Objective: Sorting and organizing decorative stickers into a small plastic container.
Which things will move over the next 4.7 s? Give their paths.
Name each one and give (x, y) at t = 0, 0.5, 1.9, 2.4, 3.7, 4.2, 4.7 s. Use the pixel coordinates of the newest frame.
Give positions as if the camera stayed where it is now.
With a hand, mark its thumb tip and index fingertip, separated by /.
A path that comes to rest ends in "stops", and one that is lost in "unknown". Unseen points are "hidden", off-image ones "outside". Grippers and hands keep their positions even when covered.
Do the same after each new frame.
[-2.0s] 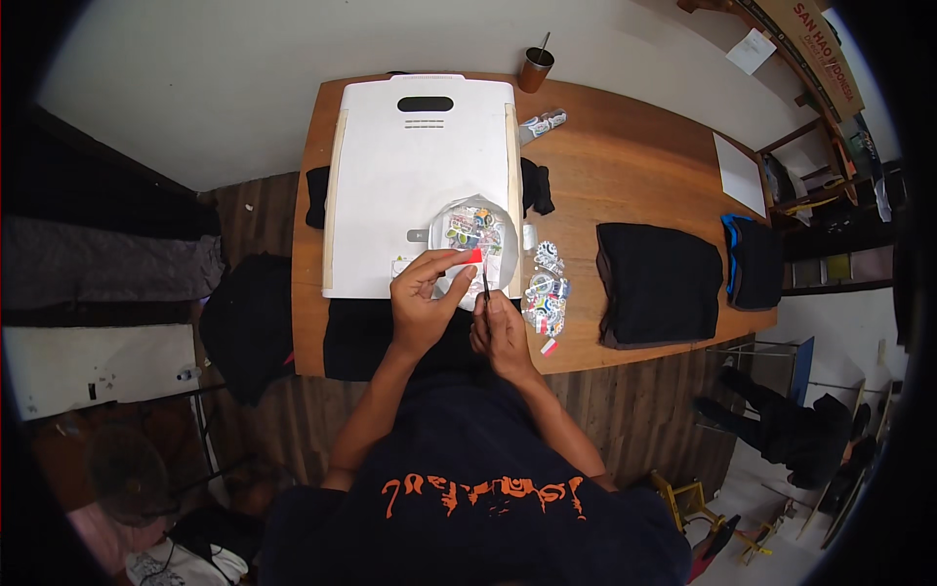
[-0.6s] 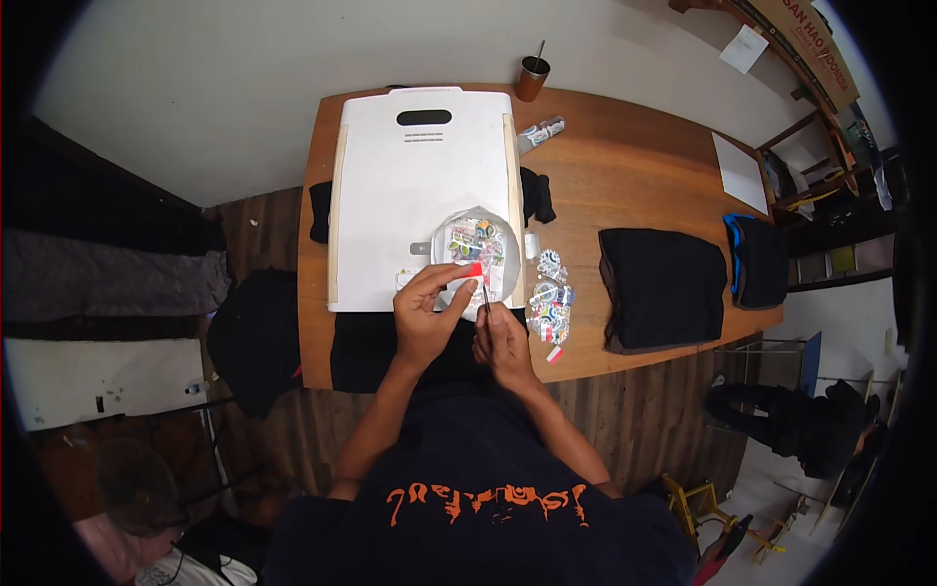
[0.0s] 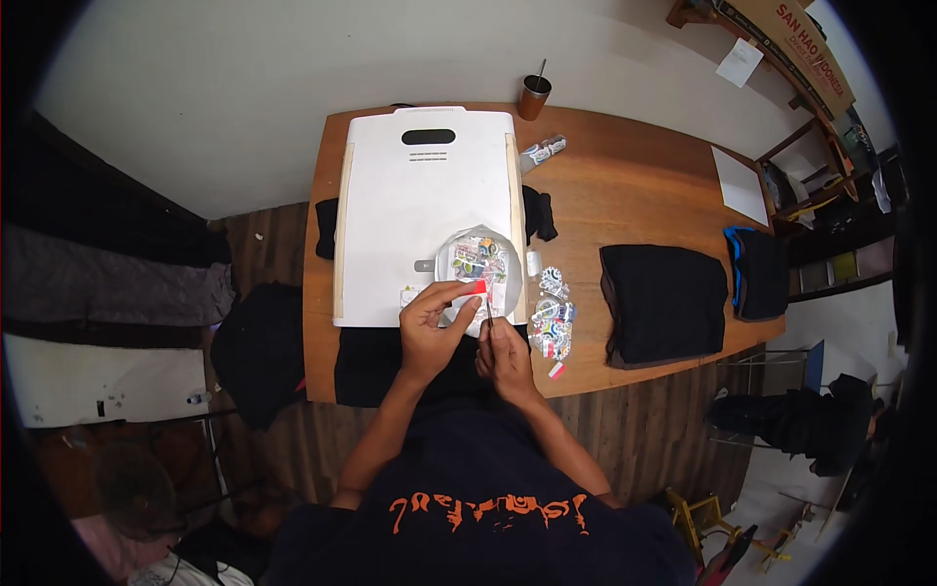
red and white sticker: (477, 289) (478, 289) (481, 294) (480, 293) (486, 301) stops
left hand: (469, 300)/(467, 281) (470, 301)/(467, 282) (472, 304)/(471, 284) (472, 304)/(469, 283) (477, 314)/(476, 292) stops

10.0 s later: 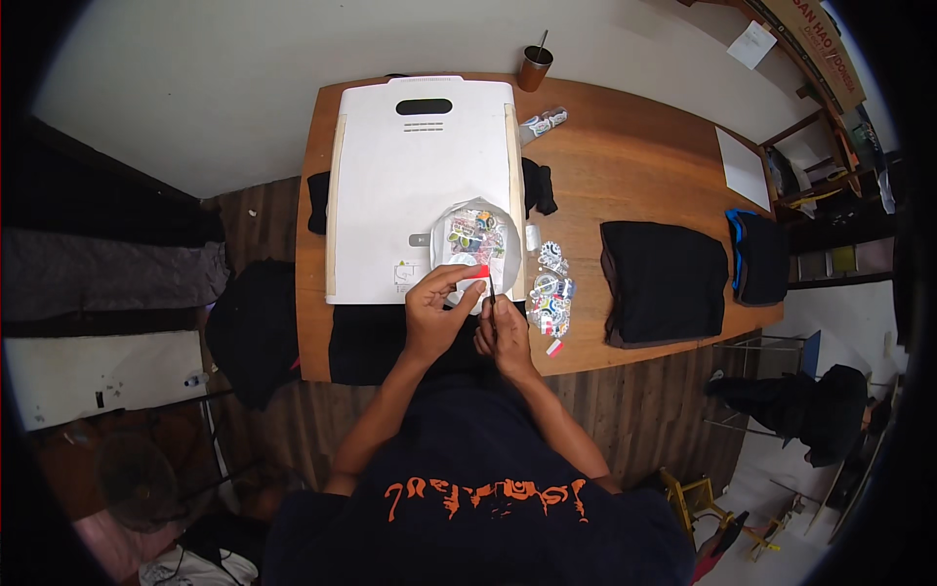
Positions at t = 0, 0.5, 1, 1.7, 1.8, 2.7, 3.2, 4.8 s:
small black scissors: (493, 294) (494, 293) (497, 291) (490, 291) (491, 291) (495, 289) (515, 282) (485, 294)
left hand: (472, 284)/(471, 264) (474, 284)/(474, 265) (469, 280)/(470, 261) (468, 286)/(467, 266) (470, 287)/(469, 267) (467, 286)/(466, 269) (469, 287)/(452, 275) (468, 274)/(464, 244)
right hand: (496, 298)/(478, 315) (499, 296)/(480, 313) (500, 295)/(481, 311) (494, 296)/(474, 311) (494, 296)/(475, 310) (496, 295)/(476, 309) (476, 280)/(475, 276) (488, 304)/(469, 318)

